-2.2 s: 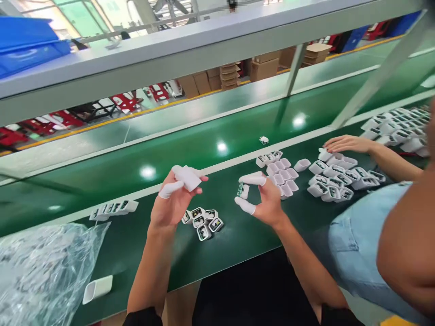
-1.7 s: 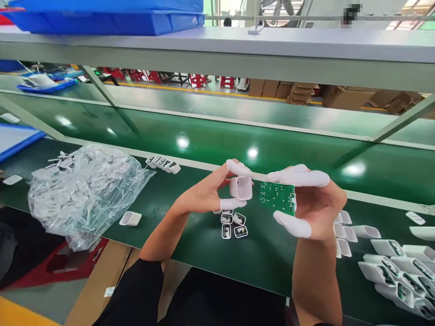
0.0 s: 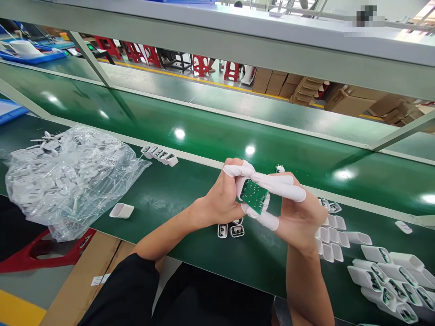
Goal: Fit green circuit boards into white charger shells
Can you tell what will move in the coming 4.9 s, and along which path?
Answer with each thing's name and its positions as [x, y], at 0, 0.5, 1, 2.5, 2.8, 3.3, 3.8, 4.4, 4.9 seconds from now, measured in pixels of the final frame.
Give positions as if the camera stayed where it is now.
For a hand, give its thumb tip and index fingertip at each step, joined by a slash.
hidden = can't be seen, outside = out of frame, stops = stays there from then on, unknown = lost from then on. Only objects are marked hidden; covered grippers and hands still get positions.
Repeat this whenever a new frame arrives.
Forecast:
white charger shell: [243, 188] [249, 183] [246, 184] [267, 179] [266, 176] [259, 183] [256, 183] [247, 177] [241, 169]
green circuit board: [254, 196] [249, 182] hidden hidden hidden [271, 184] [269, 182] [258, 178] hidden
left hand: [267, 209]/[253, 178] [266, 200]/[252, 168] [242, 161]/[254, 171] [261, 185]/[261, 180] [261, 180]/[263, 167] [259, 194]/[273, 175] [254, 189]/[271, 176] [248, 184]/[239, 179] [234, 171]/[242, 160]
right hand: [247, 207]/[263, 184] [248, 199]/[262, 165] [247, 201]/[254, 177] [274, 174]/[273, 182] [266, 185]/[267, 167] [279, 186]/[276, 185] [279, 183]/[277, 178] [256, 189]/[266, 171] [243, 161]/[238, 165]

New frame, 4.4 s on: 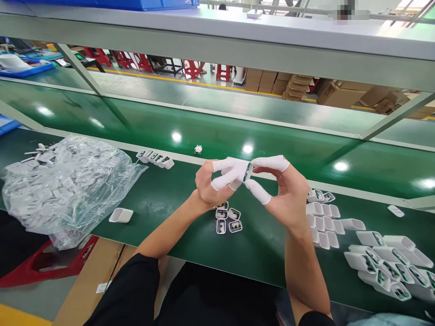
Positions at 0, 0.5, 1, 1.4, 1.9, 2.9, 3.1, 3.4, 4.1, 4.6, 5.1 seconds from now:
white charger shell: [238, 172] [235, 166] [236, 180] [229, 184] [229, 184] [232, 180] [232, 186] [237, 185] [231, 183] stops
green circuit board: [248, 172] hidden hidden hidden hidden [241, 178] [245, 186] [252, 190] [242, 190] stops
green circuit board: [198, 149] [198, 149] [190, 142] [214, 174] [208, 177] [202, 183] stops
left hand: [240, 179]/[232, 175] [228, 168]/[236, 157] [196, 149]/[195, 144] [216, 177]/[219, 171] [208, 184]/[213, 172] [247, 200]/[245, 168] [242, 208]/[247, 170] [243, 197]/[242, 169] stops
right hand: [246, 182]/[254, 164] [237, 158]/[233, 162] [231, 175]/[239, 175] [227, 176]/[231, 177] [230, 176]/[231, 176] [238, 190]/[243, 168] [239, 201]/[251, 175] [249, 204]/[266, 174] [242, 205]/[249, 181] stops

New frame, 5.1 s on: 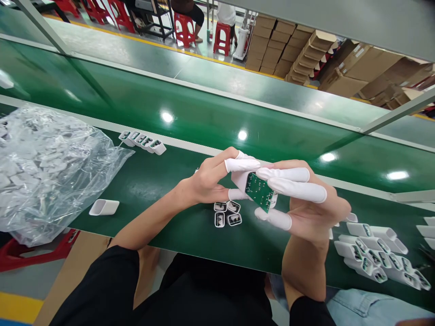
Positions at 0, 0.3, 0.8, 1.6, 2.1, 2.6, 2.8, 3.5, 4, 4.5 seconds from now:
white charger shell: [241, 181] [240, 181] [241, 182] [238, 172] [252, 171] [257, 172] [258, 178] [254, 180] [253, 178] [255, 176]
green circuit board: [260, 192] [259, 190] [256, 187] [244, 167] hidden hidden hidden hidden hidden hidden
left hand: [253, 198]/[262, 165] [253, 198]/[262, 166] [255, 205]/[262, 166] [257, 188]/[251, 158] [249, 199]/[252, 165] [261, 189]/[247, 173] [259, 189]/[250, 178] [261, 197]/[240, 185] [258, 191]/[245, 178] [256, 182]/[253, 169]
right hand: [254, 206]/[276, 183] [253, 206]/[275, 181] [247, 201]/[271, 178] [243, 194]/[252, 169] [254, 186]/[260, 158] [274, 173]/[259, 170] [274, 185]/[267, 181] [266, 187]/[258, 184] [264, 183]/[262, 180] [257, 177]/[267, 178]

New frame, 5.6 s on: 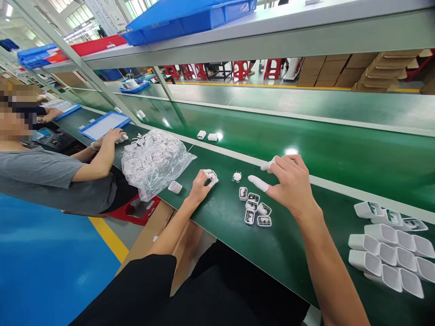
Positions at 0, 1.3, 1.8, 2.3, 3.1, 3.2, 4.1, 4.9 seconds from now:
white charger shell: [211, 177] [221, 174] [225, 184] [227, 186] [244, 203] [245, 205] [219, 171] [234, 182]
left hand: [216, 180]/[213, 179] [223, 173]/[216, 177] [216, 179]/[225, 181] [215, 181]/[221, 184] [246, 189]/[243, 194] [248, 191]/[244, 196] [222, 171]/[219, 175] [232, 172]/[233, 174]
right hand: [255, 173]/[263, 174] [260, 169]/[269, 174] [261, 168]/[268, 172] [260, 169]/[268, 173] [261, 168]/[270, 174] [262, 168]/[270, 174] [261, 168]/[269, 173] [268, 166]/[278, 173]

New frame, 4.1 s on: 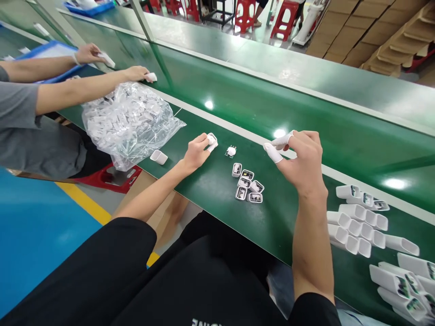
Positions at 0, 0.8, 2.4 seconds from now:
white charger shell: [211, 141] [230, 157] [251, 98]
left hand: [215, 142]/[211, 146] [228, 144]/[229, 147] [248, 104]/[245, 104]
right hand: [266, 142]/[273, 149] [278, 141]/[285, 149] [291, 135]/[295, 143]

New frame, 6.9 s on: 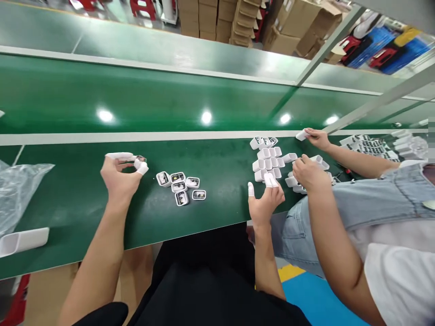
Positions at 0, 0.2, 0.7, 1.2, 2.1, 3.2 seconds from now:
green circuit board: [139, 163] [129, 163] [176, 201] [192, 204] [215, 206] [226, 213]
white charger shell: [260, 176] [262, 179] [207, 202] [204, 214] [208, 221] [201, 219]
left hand: [146, 165]/[131, 155] [125, 161]/[114, 155] [195, 222]/[181, 191] [213, 226]/[199, 197] [217, 236]/[211, 197] [209, 224]/[211, 204]
right hand: [252, 183]/[259, 180] [257, 183]/[259, 185] [216, 209]/[214, 206] [210, 212]/[214, 203] [217, 216]/[222, 206] [225, 223]/[230, 203]

